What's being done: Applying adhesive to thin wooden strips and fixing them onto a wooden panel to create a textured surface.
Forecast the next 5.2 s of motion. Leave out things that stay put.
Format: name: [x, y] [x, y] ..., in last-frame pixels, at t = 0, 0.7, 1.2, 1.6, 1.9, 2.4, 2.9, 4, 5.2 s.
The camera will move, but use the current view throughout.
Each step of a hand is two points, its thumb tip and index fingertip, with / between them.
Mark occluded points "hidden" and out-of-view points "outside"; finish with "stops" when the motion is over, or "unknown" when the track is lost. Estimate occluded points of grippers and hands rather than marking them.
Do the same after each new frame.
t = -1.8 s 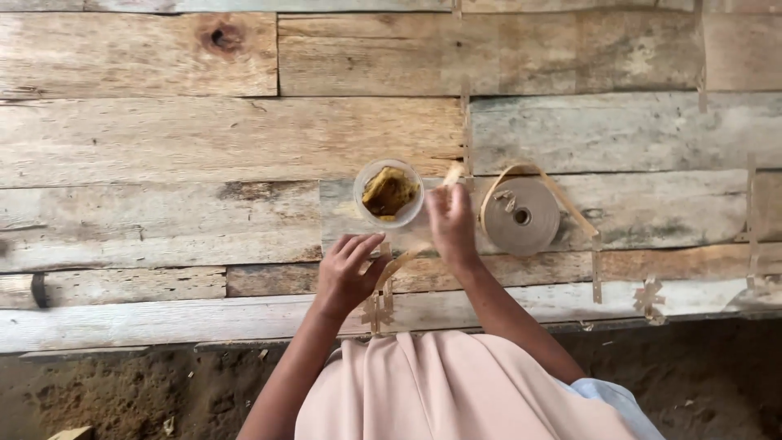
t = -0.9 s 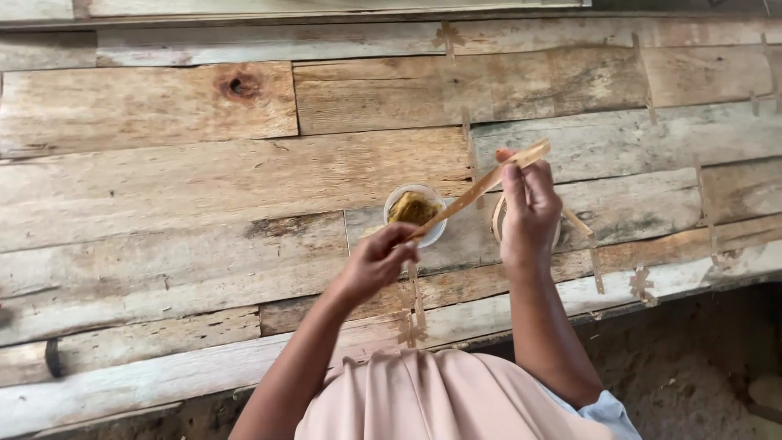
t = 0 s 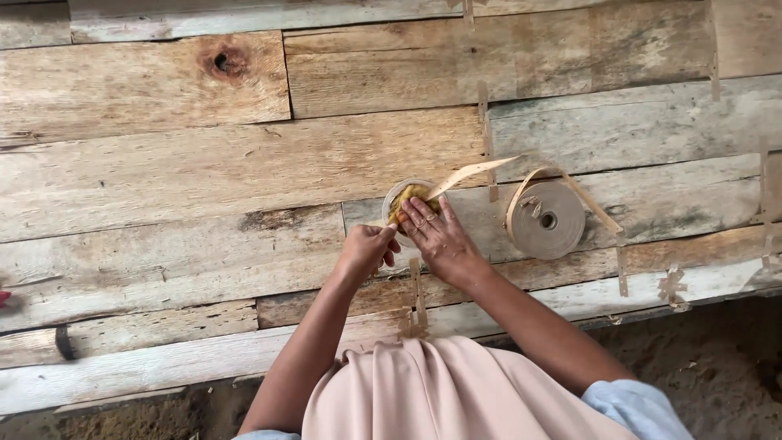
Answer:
clear plastic cup with yellow sponge: [412, 205] [413, 208] [442, 190] stops
long brown paper tape strip: [446, 185] [368, 289] [330, 313] [349, 262] [367, 273] [367, 235] [365, 231] [366, 229] [364, 246]
left hand: [392, 232]/[396, 252] [326, 409]/outside [357, 346]/[382, 328] [353, 298]/[343, 261] [360, 242]/[364, 235] [363, 187]/[363, 183] [363, 181]/[354, 176] [360, 175]/[350, 169] [368, 215]/[367, 185]
right hand: [430, 246]/[403, 218] [436, 238]/[399, 210] [367, 247]/[339, 257] [361, 261]/[365, 266] [378, 284]/[377, 292] [379, 279]/[378, 285] [373, 272]/[372, 278] [375, 270]/[373, 277] [373, 285]/[371, 293]

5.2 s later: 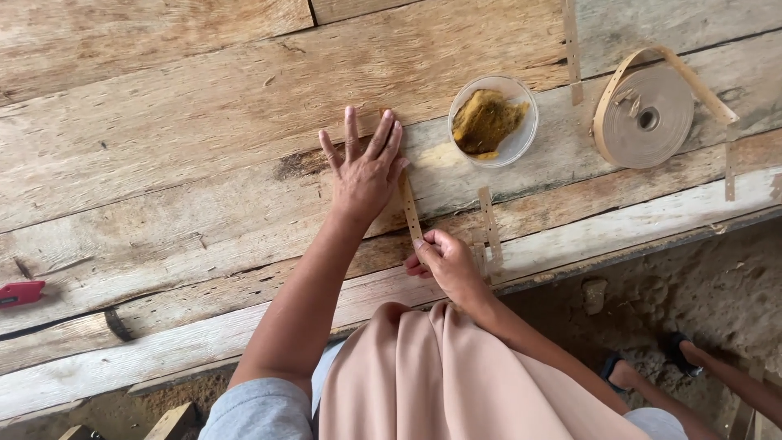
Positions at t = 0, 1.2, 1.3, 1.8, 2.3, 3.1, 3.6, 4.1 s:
long brown paper tape strip: [409, 205] [414, 211] [413, 210] [401, 182] [404, 187] [396, 168] stops
left hand: [403, 161]/[399, 124] [409, 205]/[410, 168] [398, 208]/[416, 177] [420, 223]/[416, 182] [422, 245]/[417, 184] [430, 251]/[420, 185] [424, 259]/[413, 194] [416, 263]/[409, 198]
right hand: [417, 242]/[414, 250] [416, 244]/[415, 260] [418, 243]/[417, 258] [417, 249]/[416, 258] [420, 252]/[419, 266] [405, 158]/[439, 131] [377, 119]/[415, 88] [372, 150]/[414, 98]

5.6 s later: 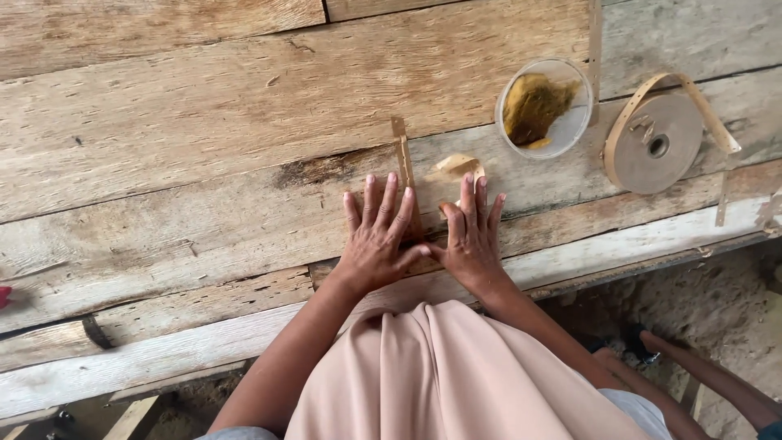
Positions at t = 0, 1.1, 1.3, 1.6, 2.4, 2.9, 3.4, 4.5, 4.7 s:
clear plastic cup with yellow sponge: [544, 109] [544, 109] [544, 109] [543, 131] [379, 286] stops
short brown paper tape strip: [456, 166] [515, 246] [515, 233] [508, 240] [486, 263] [447, 200] [399, 197] [392, 206] [376, 204]
left hand: [429, 252]/[410, 190] [449, 136]/[449, 94] [449, 130]/[453, 88] [450, 153]/[455, 111] [488, 221]/[480, 209] [405, 199]/[400, 202] [394, 195]/[390, 197] [381, 201]/[384, 202] [357, 182]/[355, 188]
right hand: [412, 247]/[445, 202] [541, 229]/[556, 200] [546, 217]/[562, 201] [554, 149]/[572, 139] [499, 232]/[491, 184] [525, 164]/[544, 137] [405, 203]/[370, 140] [393, 203]/[367, 136] [387, 210]/[365, 136]

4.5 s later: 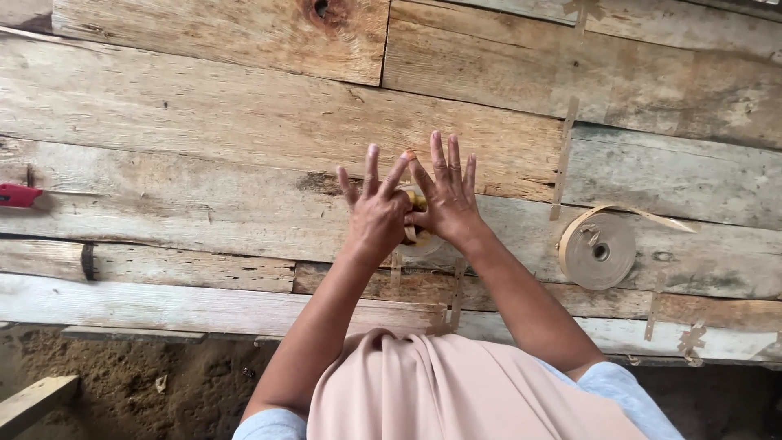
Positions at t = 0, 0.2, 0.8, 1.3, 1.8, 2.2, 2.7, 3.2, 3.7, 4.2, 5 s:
short brown paper tape strip: [412, 214] [402, 205] [357, 202] [339, 261] [334, 275] [334, 279] [337, 295] [342, 289] [344, 293] [345, 290] [347, 279]
left hand: [404, 206]/[407, 207] [398, 177]/[395, 181] [361, 215]/[358, 218] [328, 240]/[326, 234] [335, 246]/[334, 245] [338, 244]/[334, 238] [344, 264]/[352, 247] [352, 267]/[355, 242] [352, 286]/[357, 242] [349, 302]/[356, 240] [349, 306]/[346, 233]
right hand: [410, 215]/[410, 152] [404, 220]/[407, 153] [424, 196]/[416, 161] [346, 279]/[347, 280] [331, 294]/[331, 304] [324, 290]/[323, 308] [330, 290]/[329, 305] [337, 300]/[339, 310] [339, 296]/[339, 306] [339, 302]/[341, 313] [342, 264]/[375, 245]

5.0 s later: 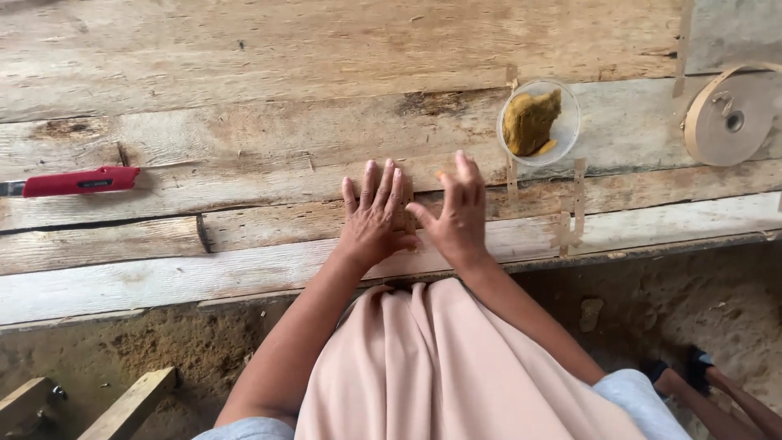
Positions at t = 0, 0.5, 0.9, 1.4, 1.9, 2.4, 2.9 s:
small brown paper tape scrap: hidden hidden hidden hidden [473, 209] [514, 200] [512, 180]
left hand: [415, 246]/[400, 171] [415, 244]/[401, 167] [416, 247]/[405, 169] [407, 202]/[398, 161] [455, 154]/[449, 118] [463, 201]/[477, 141] [513, 196]/[485, 143]
right hand: [407, 201]/[439, 175] [401, 188]/[435, 160] [398, 173]/[432, 140] [406, 251]/[434, 211] [467, 212]/[467, 198] [500, 199]/[495, 191] [529, 175]/[536, 147]

